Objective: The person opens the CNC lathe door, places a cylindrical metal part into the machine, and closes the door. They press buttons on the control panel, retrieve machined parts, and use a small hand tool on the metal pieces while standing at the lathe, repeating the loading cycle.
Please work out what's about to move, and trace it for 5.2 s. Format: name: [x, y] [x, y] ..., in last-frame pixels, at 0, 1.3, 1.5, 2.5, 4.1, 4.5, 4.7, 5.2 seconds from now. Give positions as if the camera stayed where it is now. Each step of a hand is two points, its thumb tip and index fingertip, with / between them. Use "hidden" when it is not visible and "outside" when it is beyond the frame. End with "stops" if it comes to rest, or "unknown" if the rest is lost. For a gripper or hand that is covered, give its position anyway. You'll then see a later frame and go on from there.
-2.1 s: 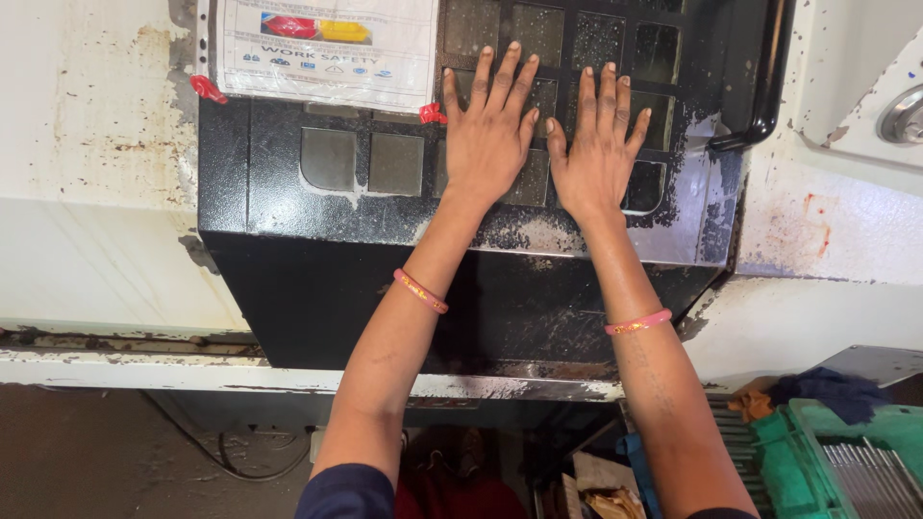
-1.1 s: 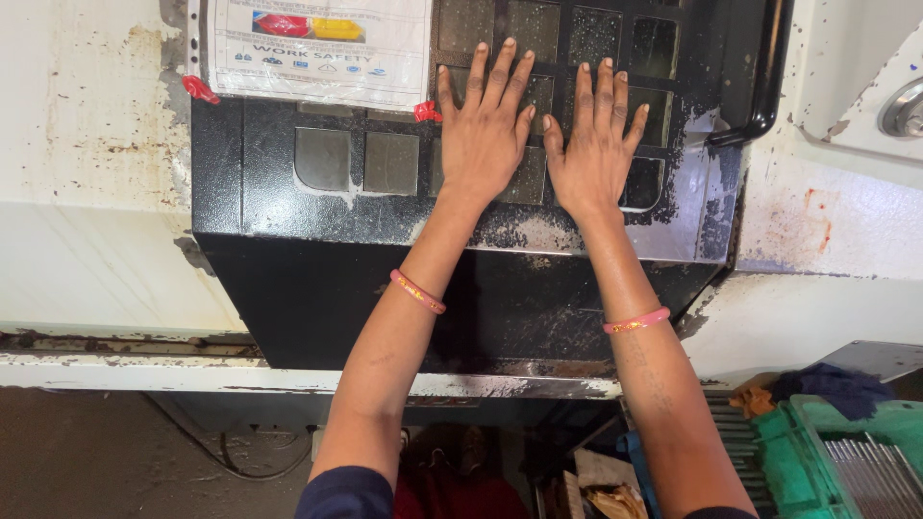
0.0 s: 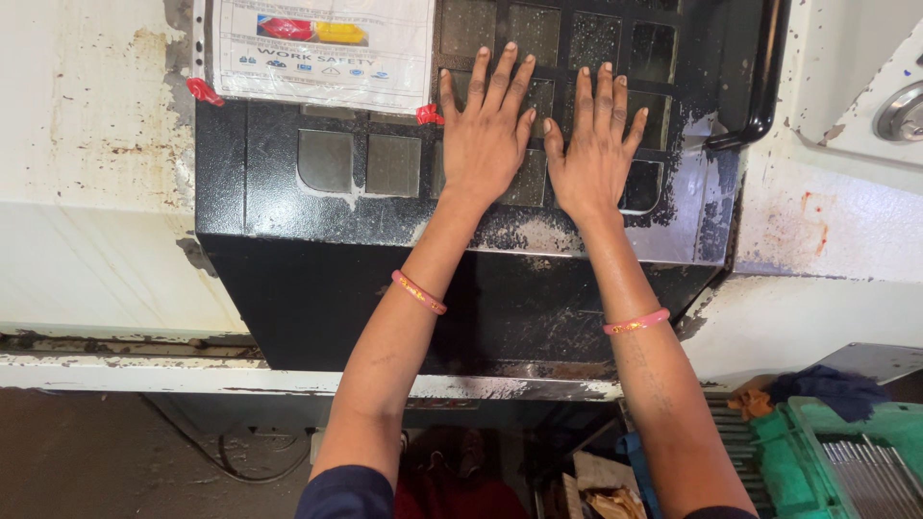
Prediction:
black sliding lathe door with grid window: [482, 167] [482, 167] [482, 167] [482, 167] hidden hidden hidden [155, 156]
cylindrical steel rod: hidden hidden hidden hidden [775, 506] [723, 438] [654, 382] [519, 242]
right hand: [548, 124]/[589, 71] [545, 125]/[586, 71] [539, 125]/[581, 70] [665, 467]/[680, 444] [758, 479]/[778, 477] [742, 423]/[763, 413] [677, 365]/[667, 357] [533, 231]/[516, 232]

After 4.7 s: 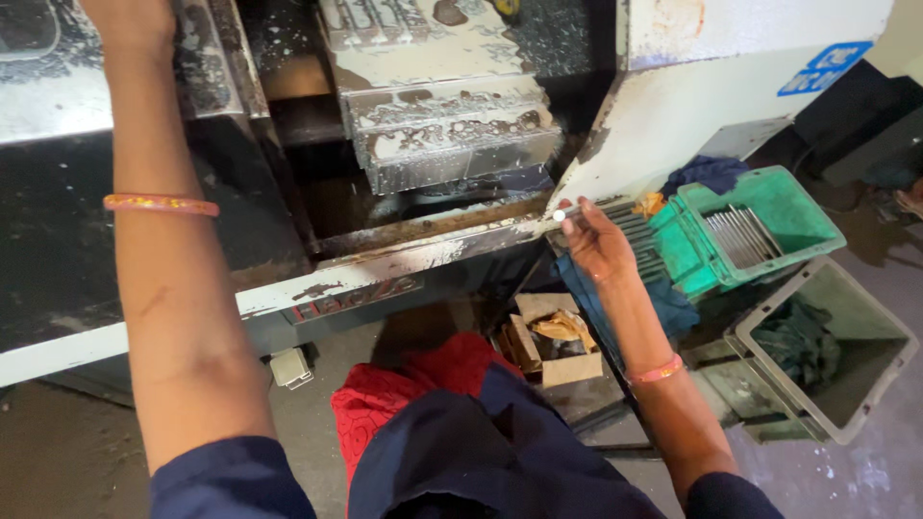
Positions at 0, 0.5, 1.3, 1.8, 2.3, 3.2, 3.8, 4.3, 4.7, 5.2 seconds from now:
cylindrical steel rod: [568, 213] [412, 109] outside hidden hidden hidden hidden hidden hidden hidden
right hand: [584, 192]/[575, 188] [423, 93]/[406, 99] outside outside outside outside outside outside outside outside

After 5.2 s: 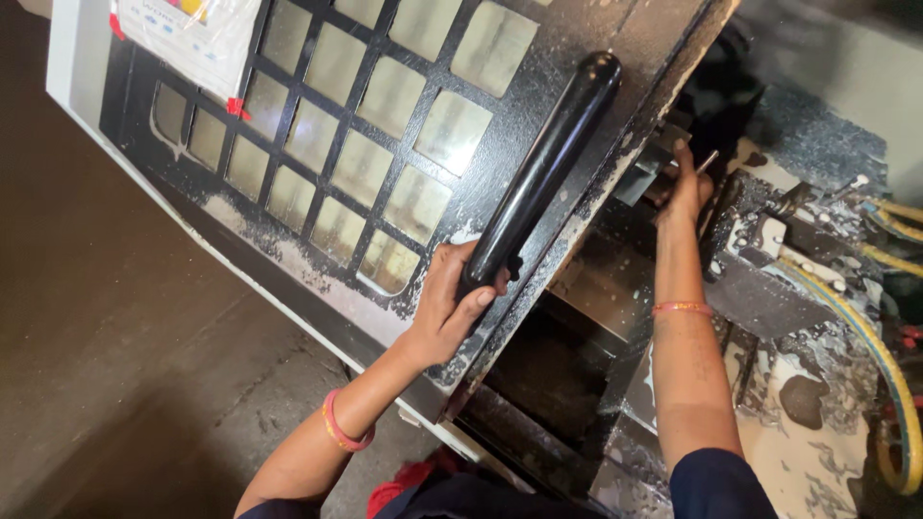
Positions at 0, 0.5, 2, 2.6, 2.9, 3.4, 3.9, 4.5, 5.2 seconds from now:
black sliding lathe door with grid window: [346, 159] [340, 136] [447, 237] [495, 277] [549, 309] [600, 403] [559, 447] stops
cylindrical steel rod with machined end: [702, 166] [707, 177] outside outside outside outside outside outside outside
left hand: [495, 294]/[495, 243] [494, 307]/[501, 261] [660, 325]/[610, 216] [773, 461]/[875, 367] outside outside unknown
right hand: [681, 134]/[675, 158] [684, 142]/[683, 161] outside unknown

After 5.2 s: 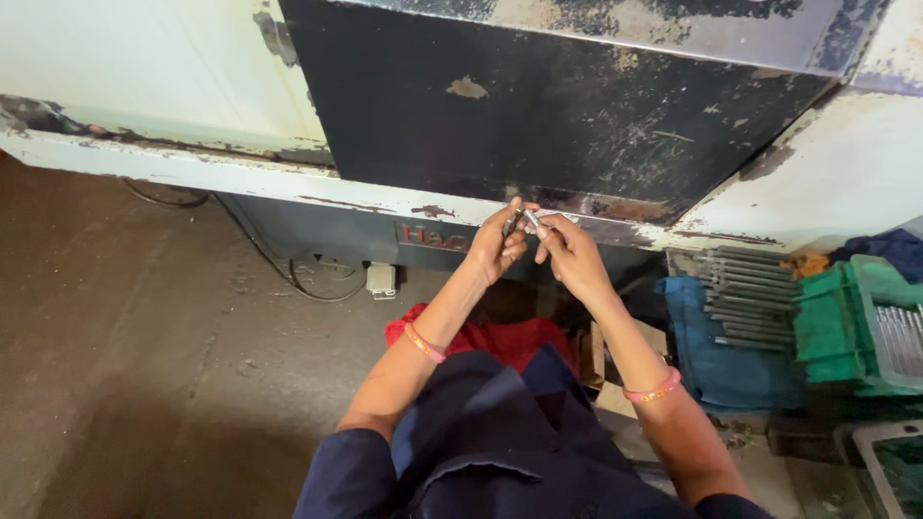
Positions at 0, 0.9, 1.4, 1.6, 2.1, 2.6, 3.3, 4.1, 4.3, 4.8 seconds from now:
cylindrical steel rod with machined end: [541, 228] [533, 232] [545, 264] [536, 250] [539, 222] [607, 263] [690, 328] [728, 299] [680, 294] [613, 292]
small slotted metal gauge plate: [511, 225] [518, 218] [521, 225] [521, 233] [528, 212] hidden hidden [549, 217] [558, 208] [563, 220]
left hand: [517, 194]/[537, 205] [529, 197]/[542, 213] [533, 197]/[544, 215] [537, 199]/[549, 214] [527, 183]/[544, 196] [611, 197]/[605, 218] [727, 266]/[704, 287] [525, 166]/[583, 199] [532, 154]/[596, 185] [535, 163]/[597, 193]
right hand: [541, 230]/[533, 226] [532, 228]/[530, 246] [530, 232]/[542, 264] [523, 242]/[516, 258] [524, 219]/[527, 232] [612, 221]/[601, 251] [708, 290]/[697, 318] [710, 294]/[694, 290] [674, 297]/[679, 284] [606, 283]/[597, 257]

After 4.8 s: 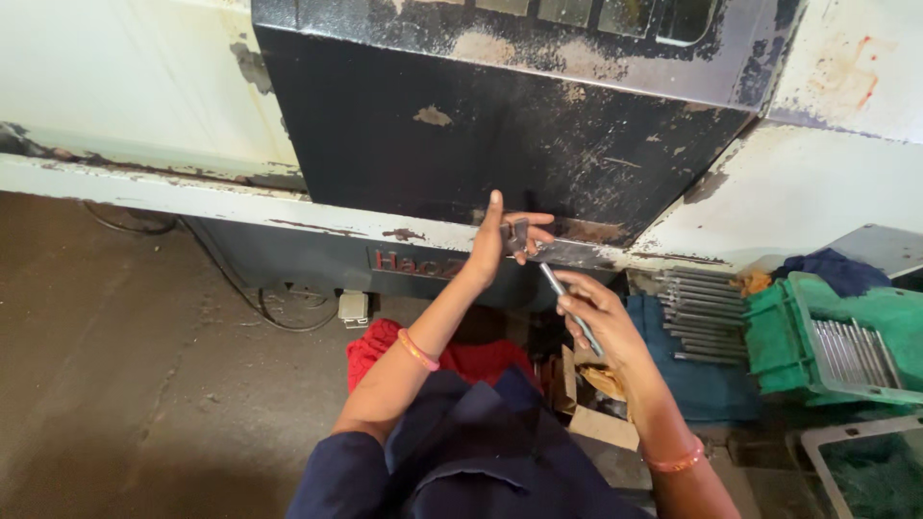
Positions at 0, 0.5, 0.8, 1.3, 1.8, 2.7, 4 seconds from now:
cylindrical steel rod with machined end: [571, 308] [539, 265] [535, 256] [528, 254] [526, 257] [515, 286] [478, 303]
small slotted metal gauge plate: [516, 236] [515, 239] [514, 235] [513, 236] [515, 244] [503, 261] hidden
left hand: [495, 188]/[553, 216] [497, 206]/[547, 225] [494, 203]/[546, 220] [494, 205]/[539, 218] [494, 211]/[526, 228] [489, 228]/[513, 251] [458, 260]/[466, 279]
right hand: [564, 299]/[555, 276] [535, 269]/[534, 238] [530, 264]/[531, 237] [525, 260]/[528, 241] [524, 257]/[522, 266] [509, 269]/[512, 296] [479, 308]/[473, 316]

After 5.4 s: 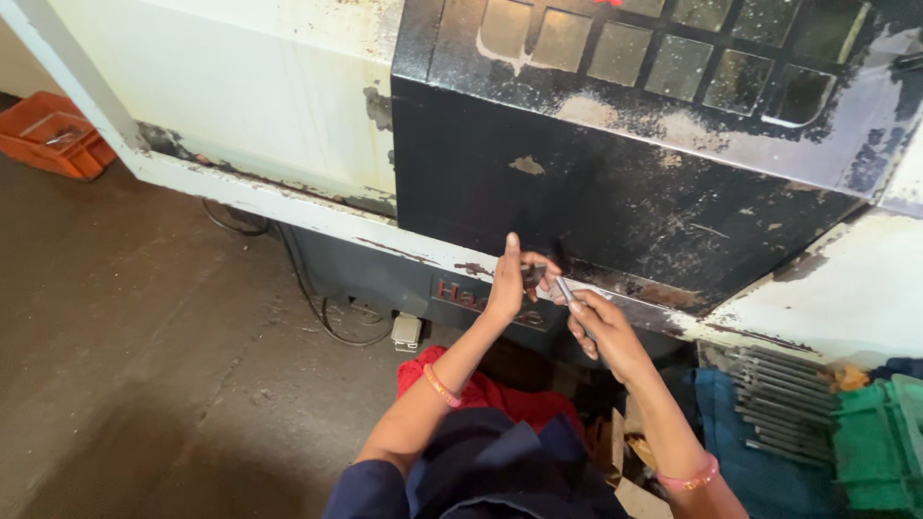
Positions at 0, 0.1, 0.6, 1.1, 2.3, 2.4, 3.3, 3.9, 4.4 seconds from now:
cylindrical steel rod with machined end: [574, 307] [579, 306] [580, 301] [578, 290] [573, 304] [570, 301] [542, 344] [558, 346] [573, 348]
small slotted metal gauge plate: [532, 275] [542, 269] [567, 269] [579, 272] [574, 289] [572, 286] hidden hidden hidden
left hand: [507, 233]/[555, 269] [521, 228]/[568, 264] [547, 238]/[589, 260] [565, 243]/[595, 261] [558, 263]/[591, 283] [556, 259]/[589, 281] [536, 313]/[540, 330] [574, 320]/[575, 336] [576, 323]/[582, 339]
right hand: [575, 305]/[560, 305] [576, 294]/[561, 302] [581, 284]/[568, 305] [582, 284]/[581, 319] [571, 299]/[581, 333] [571, 297]/[579, 331] [532, 342]/[526, 346] [568, 339]/[560, 362] [570, 343]/[567, 372]

